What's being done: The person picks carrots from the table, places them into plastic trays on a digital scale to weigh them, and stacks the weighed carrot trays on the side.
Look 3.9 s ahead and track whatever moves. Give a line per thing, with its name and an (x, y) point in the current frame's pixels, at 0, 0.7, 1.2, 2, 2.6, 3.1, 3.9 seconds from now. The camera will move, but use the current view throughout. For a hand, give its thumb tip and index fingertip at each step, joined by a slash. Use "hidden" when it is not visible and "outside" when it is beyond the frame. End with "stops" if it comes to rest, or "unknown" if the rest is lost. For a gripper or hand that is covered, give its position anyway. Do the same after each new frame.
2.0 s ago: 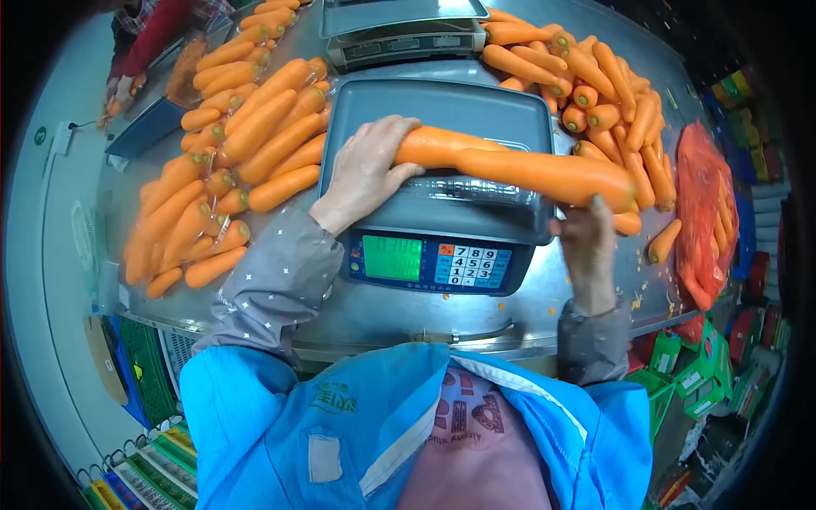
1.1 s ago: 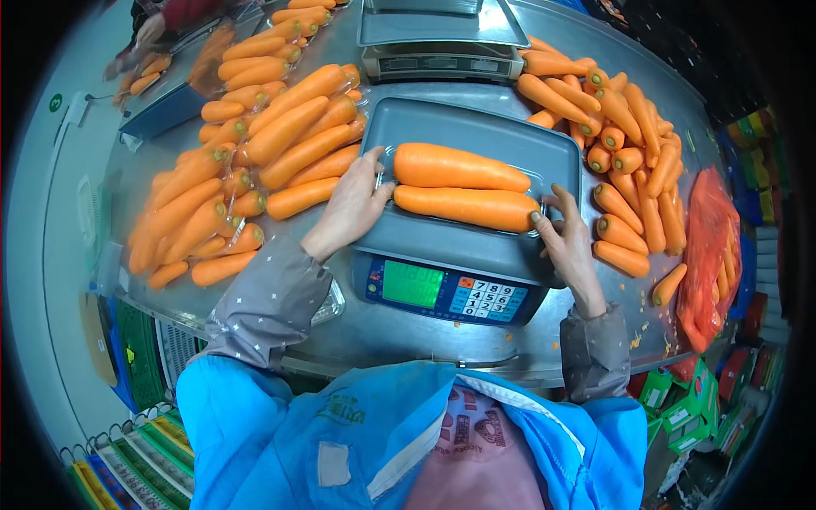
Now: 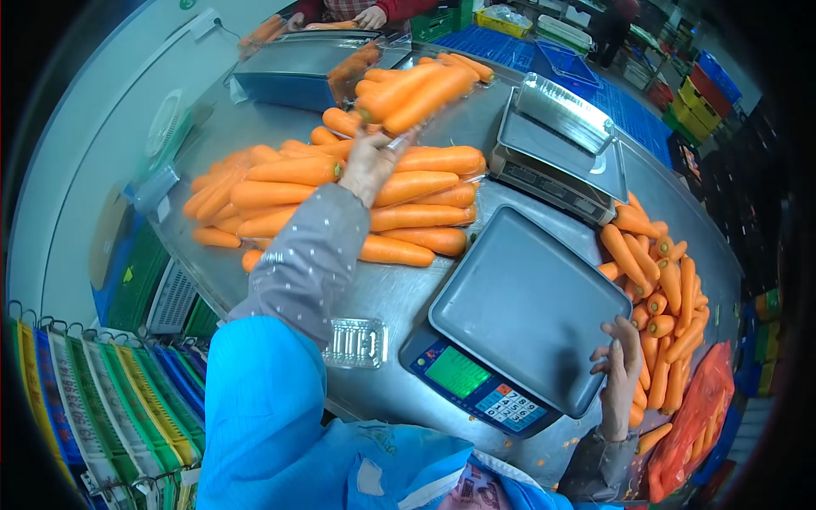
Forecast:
clear plastic tray: (413, 105) (370, 114) hidden hidden hidden hidden hidden
carrot: (398, 92) (360, 112) hidden hidden hidden hidden hidden
carrot: (430, 99) (381, 108) stops
clear plastic tray: (353, 343) (353, 343) (320, 331) (320, 329) (362, 308) (487, 318) (508, 341)
carrot: (632, 388) (632, 388) (632, 388) (636, 391) (659, 408) (557, 354) (571, 363)
left hand: (390, 135)/(379, 109) (359, 134)/(370, 134) (310, 374)/(320, 360) (309, 358)/(313, 357) (365, 358)/(375, 355) (517, 375)/(528, 370) (530, 385)/(545, 378)
right hand: (617, 339)/(619, 319) (611, 353)/(608, 343) (607, 388)/(606, 376) (628, 413)/(639, 403) (670, 418)/(656, 391) (566, 366)/(580, 352) (653, 450)/(648, 433)

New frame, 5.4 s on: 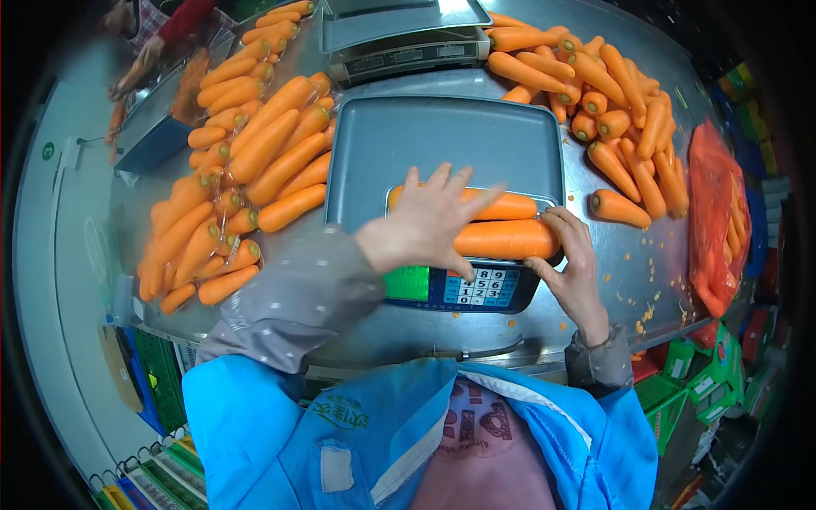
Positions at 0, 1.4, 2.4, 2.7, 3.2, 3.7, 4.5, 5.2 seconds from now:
clear plastic tray: hidden (295, 301) (295, 312) (296, 309) (294, 308) (270, 301) (453, 211) (453, 211)
carrot: hidden hidden hidden hidden hidden (648, 199) (487, 198) (431, 205)
left hand: (458, 259)/(494, 177) (221, 127)/(194, 108) (304, 343)/(299, 335) (299, 339)/(298, 332) (299, 338)/(298, 332) (269, 327)/(264, 324) (429, 224)/(405, 168) (348, 267)/(362, 258)
right hand: (531, 264)/(546, 219) (567, 213)/(569, 183) (572, 240)/(580, 215) (587, 244)/(594, 225) (646, 195)/(660, 174) (649, 212)/(653, 200) (522, 230)/(505, 203) (482, 224)/(478, 190)

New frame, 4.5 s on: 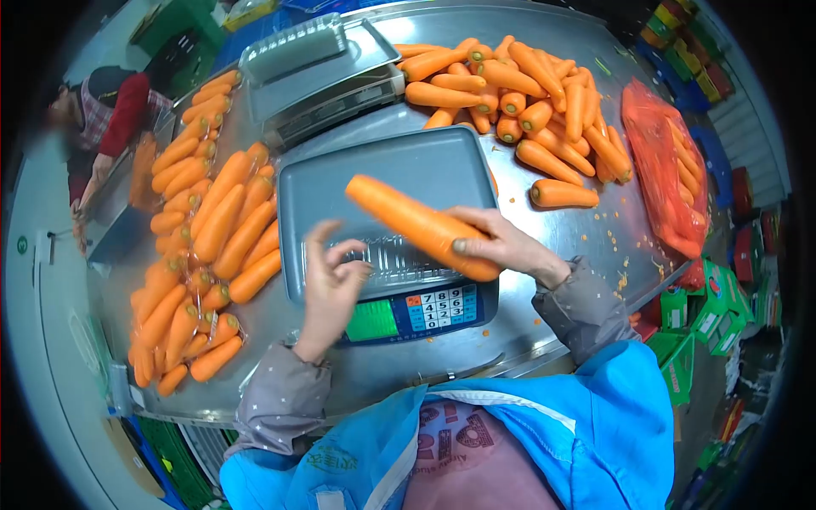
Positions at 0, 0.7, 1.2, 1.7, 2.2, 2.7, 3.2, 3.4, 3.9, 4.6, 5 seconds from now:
clear plastic tray: (389, 261) (389, 261) (389, 261) (389, 261) (370, 253) (360, 259) (375, 262) (382, 259) (391, 263) (186, 193) (171, 220)
carrot: (423, 227) (377, 246) (390, 253) (390, 253) (398, 265) (380, 266) (387, 270) (407, 268) (416, 271) (194, 189) (170, 217)
carrot: (564, 194) (564, 194) (553, 188) (536, 170) (359, 207) (349, 242) (376, 238) (367, 236) (382, 240) (179, 176) (159, 212)
left hand: (370, 265)/(339, 221) (314, 320)/(324, 309) (341, 439)/(344, 434) (355, 373)/(360, 360) (350, 295)/(341, 266) (320, 301)/(298, 269) (373, 298)/(374, 216) (384, 300)/(400, 212) (383, 292)/(400, 217) (189, 215)/(168, 162) (167, 250)/(152, 207)
right hand: (453, 248)/(436, 228) (422, 252)/(410, 223) (557, 200)/(550, 173) (594, 142)/(560, 119) (327, 199)/(307, 166) (391, 233)/(372, 212) (403, 275)/(394, 216) (426, 251)/(425, 209) (440, 248)/(443, 212) (445, 218)/(440, 212) (441, 209)/(439, 205)

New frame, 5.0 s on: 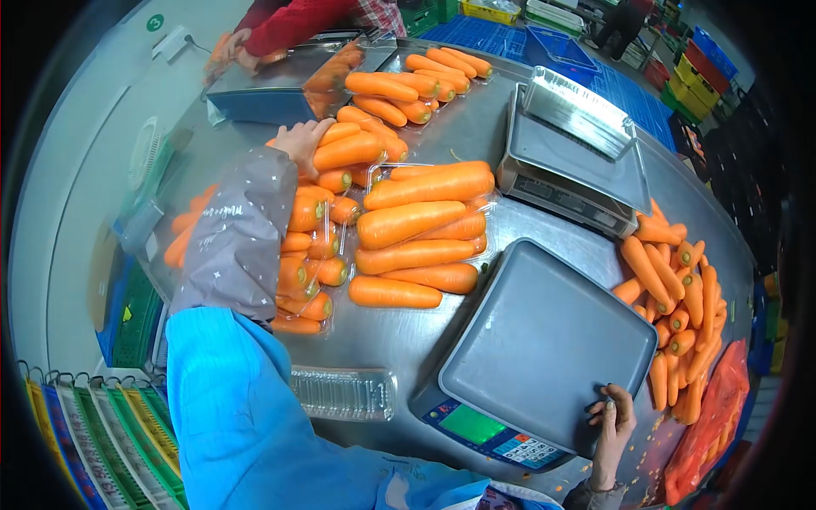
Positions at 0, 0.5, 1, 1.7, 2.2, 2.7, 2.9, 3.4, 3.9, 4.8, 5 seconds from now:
carrot: (338, 133) (319, 139) stops
clear plastic tray: (340, 393) (340, 393) (340, 391) (336, 386) (444, 359) (536, 375) (534, 374) (534, 374) (534, 374) (534, 374) (536, 366)
carrot: hidden hidden hidden hidden hidden (699, 343) (682, 377) (572, 374) (559, 377) (559, 377) (552, 358)
carrot: hidden hidden hidden hidden hidden (722, 371) (709, 401) (678, 421) (653, 437) (543, 402) (536, 394)
left hand: (314, 177)/(333, 120) (307, 169)/(316, 131) (334, 427)/(340, 414) (328, 416)/(330, 412) (457, 419)/(464, 419) (559, 437)/(586, 411) (605, 439)/(626, 398) (581, 389)/(580, 365) (525, 398)/(528, 389) (478, 332)/(488, 290) (482, 323)/(497, 284)
right hand: (611, 399)/(606, 388) (615, 413)/(614, 401) (609, 433)/(612, 418) (684, 364)/(691, 354) (691, 323)/(701, 307) (719, 381)/(705, 367) (703, 430)/(687, 401) (637, 450)/(641, 427) (615, 440)/(641, 398) (573, 429)/(599, 403) (583, 419)/(601, 395)

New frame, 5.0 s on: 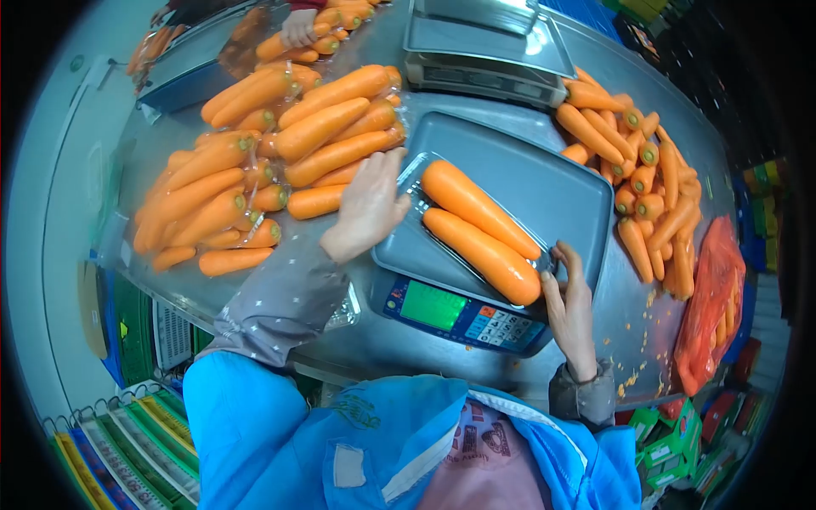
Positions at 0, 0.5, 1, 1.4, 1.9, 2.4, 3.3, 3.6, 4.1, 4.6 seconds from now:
clear plastic tray: (479, 232) (493, 251) (438, 120) (330, 22) (358, 52) stops
carrot: (479, 208) (481, 221) (414, 91) (314, 16) (345, 46) (354, 47) stops
carrot: (482, 256) (499, 272) (459, 125) (345, 13) (370, 46) stops
clear plastic tray: (342, 307) (342, 307) (342, 307) (342, 307) (342, 307) (342, 307) (302, 304) (303, 306) (452, 246) (490, 251)
left hand: (402, 192)/(404, 151) (406, 216)/(406, 189) (342, 159)/(358, 126) (301, 45)/(297, 32) (324, 56)/(335, 58) (299, 76)/(305, 67) (292, 341)/(292, 335) (292, 340)/(292, 337) (432, 290)/(440, 288) (495, 291)/(509, 265)
right hand: (543, 277)/(558, 248) (561, 270)/(565, 239) (566, 157)/(560, 130) (572, 190)/(566, 181) (570, 202)/(569, 195) (589, 233)/(582, 220) (596, 281)/(588, 264) (597, 282)/(590, 267) (647, 262)/(650, 259) (667, 251)/(657, 242)

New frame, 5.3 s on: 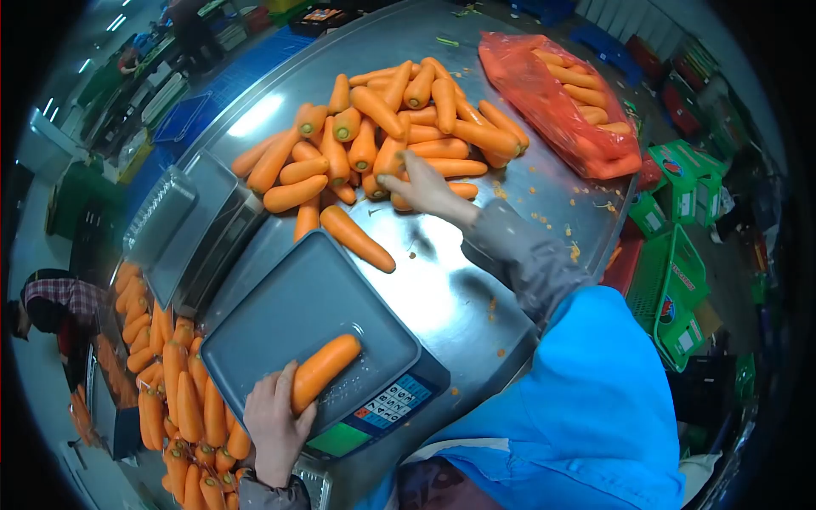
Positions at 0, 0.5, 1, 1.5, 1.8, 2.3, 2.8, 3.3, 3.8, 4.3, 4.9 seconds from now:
clear plastic tray: (325, 380) (325, 380) (325, 380) (325, 380) (320, 387) (328, 357) (179, 356) (145, 346) (159, 341) (155, 354) (155, 354)
carrot: (321, 370) (309, 373) (304, 389) (296, 424) (297, 420) (309, 391) (165, 384) (135, 348) (158, 347) (161, 354) (161, 354)
carrot: (390, 156) (411, 166) (371, 250) (306, 378) (304, 383) (313, 351) (154, 352) (129, 343) (149, 332) (147, 342) (147, 342)
left hand: (311, 407)/(292, 365) (296, 410)/(272, 377) (293, 421)/(266, 392) (297, 445)/(265, 425) (278, 442)/(243, 421) (264, 430)/(252, 397) (147, 416)/(149, 397) (127, 365)/(129, 372) (146, 355)/(148, 370) (154, 425)/(157, 424) (330, 507)/(323, 507)
right hand: (372, 184)/(384, 169) (438, 164)/(412, 171) (427, 219)/(380, 251) (336, 385)/(303, 365) (348, 378)/(308, 378) (343, 360)/(332, 315) (252, 377)/(240, 330) (311, 332)/(307, 312) (314, 341)/(307, 324) (343, 354)/(329, 336) (363, 371)/(346, 353)

